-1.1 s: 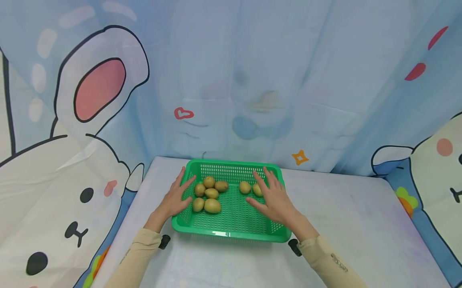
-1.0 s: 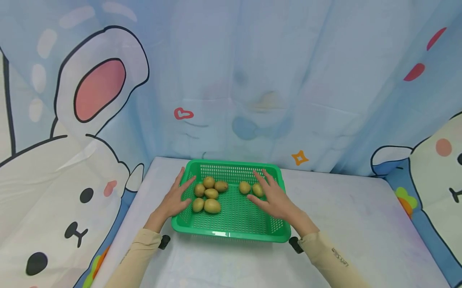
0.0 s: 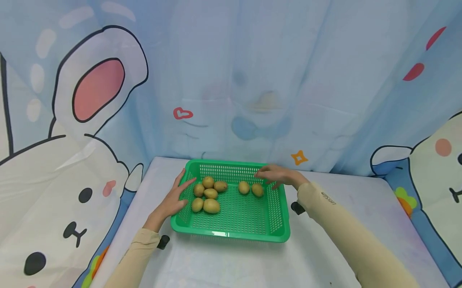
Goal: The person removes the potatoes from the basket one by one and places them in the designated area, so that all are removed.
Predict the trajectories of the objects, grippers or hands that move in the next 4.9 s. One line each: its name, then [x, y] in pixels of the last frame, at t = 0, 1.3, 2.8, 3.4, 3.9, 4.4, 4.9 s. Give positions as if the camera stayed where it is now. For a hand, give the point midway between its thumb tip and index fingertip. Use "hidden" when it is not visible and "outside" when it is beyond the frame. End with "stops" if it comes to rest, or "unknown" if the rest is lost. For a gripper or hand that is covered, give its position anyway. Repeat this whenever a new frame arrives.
yellow potato: [258, 190] [257, 189] [302, 181] [312, 202] stops
right hand: [268, 173] [269, 183] [310, 177] [322, 196] [320, 192] [295, 169] [269, 169]

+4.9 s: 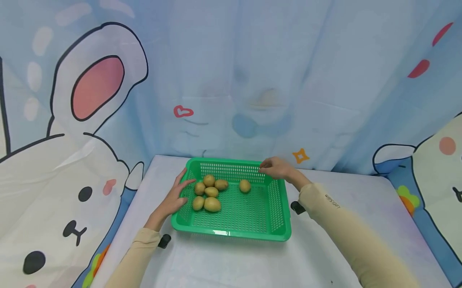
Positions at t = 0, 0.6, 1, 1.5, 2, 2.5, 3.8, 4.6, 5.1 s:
yellow potato: [245, 186] [245, 186] [244, 185] [243, 185] [246, 180] [269, 177] [304, 216] [306, 219] [307, 220]
right hand: [271, 168] [260, 179] [257, 180] [256, 180] [259, 175] [282, 173] [315, 211] [317, 211] [306, 180]

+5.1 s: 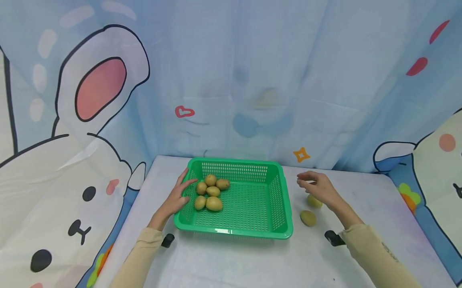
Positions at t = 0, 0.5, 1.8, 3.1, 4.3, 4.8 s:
brownish potato: [223, 184] [223, 184] [222, 184] [269, 191] [308, 240] [316, 250]
right hand: [307, 178] [260, 168] [236, 178] [280, 188] [320, 233] [322, 217]

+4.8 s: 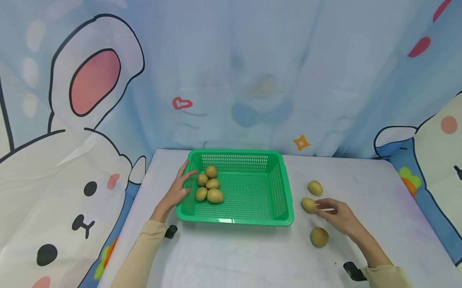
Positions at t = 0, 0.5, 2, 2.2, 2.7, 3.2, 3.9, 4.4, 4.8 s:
small yellow potato: [212, 184] [212, 184] [212, 187] [214, 185] [235, 178] [273, 177] [323, 190] [323, 198] [323, 201]
right hand: [323, 204] [276, 168] [225, 182] [227, 179] [248, 175] [284, 174] [333, 185] [334, 193] [335, 195]

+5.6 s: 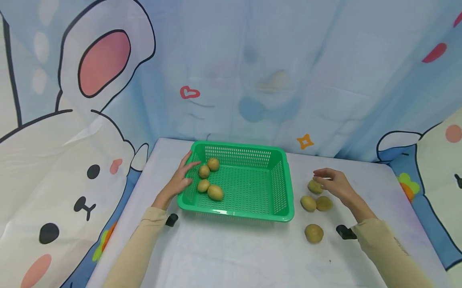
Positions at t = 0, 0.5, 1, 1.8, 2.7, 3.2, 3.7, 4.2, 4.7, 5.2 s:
large yellow potato: [215, 193] [215, 193] [215, 193] [215, 192] [229, 180] [270, 161] [315, 167] [341, 181] [340, 191] [336, 191]
right hand: [323, 173] [266, 160] [229, 176] [225, 188] [240, 174] [280, 156] [326, 160] [355, 174] [354, 185] [349, 181]

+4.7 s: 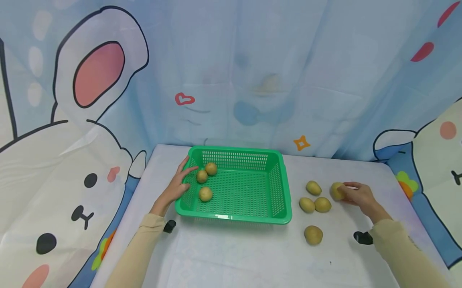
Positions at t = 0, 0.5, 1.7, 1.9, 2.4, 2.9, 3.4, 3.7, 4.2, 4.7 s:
right hand: [352, 185] [347, 181] [287, 154] [288, 153] [281, 150] [245, 161] [220, 171] [218, 174] [214, 171] [212, 177]

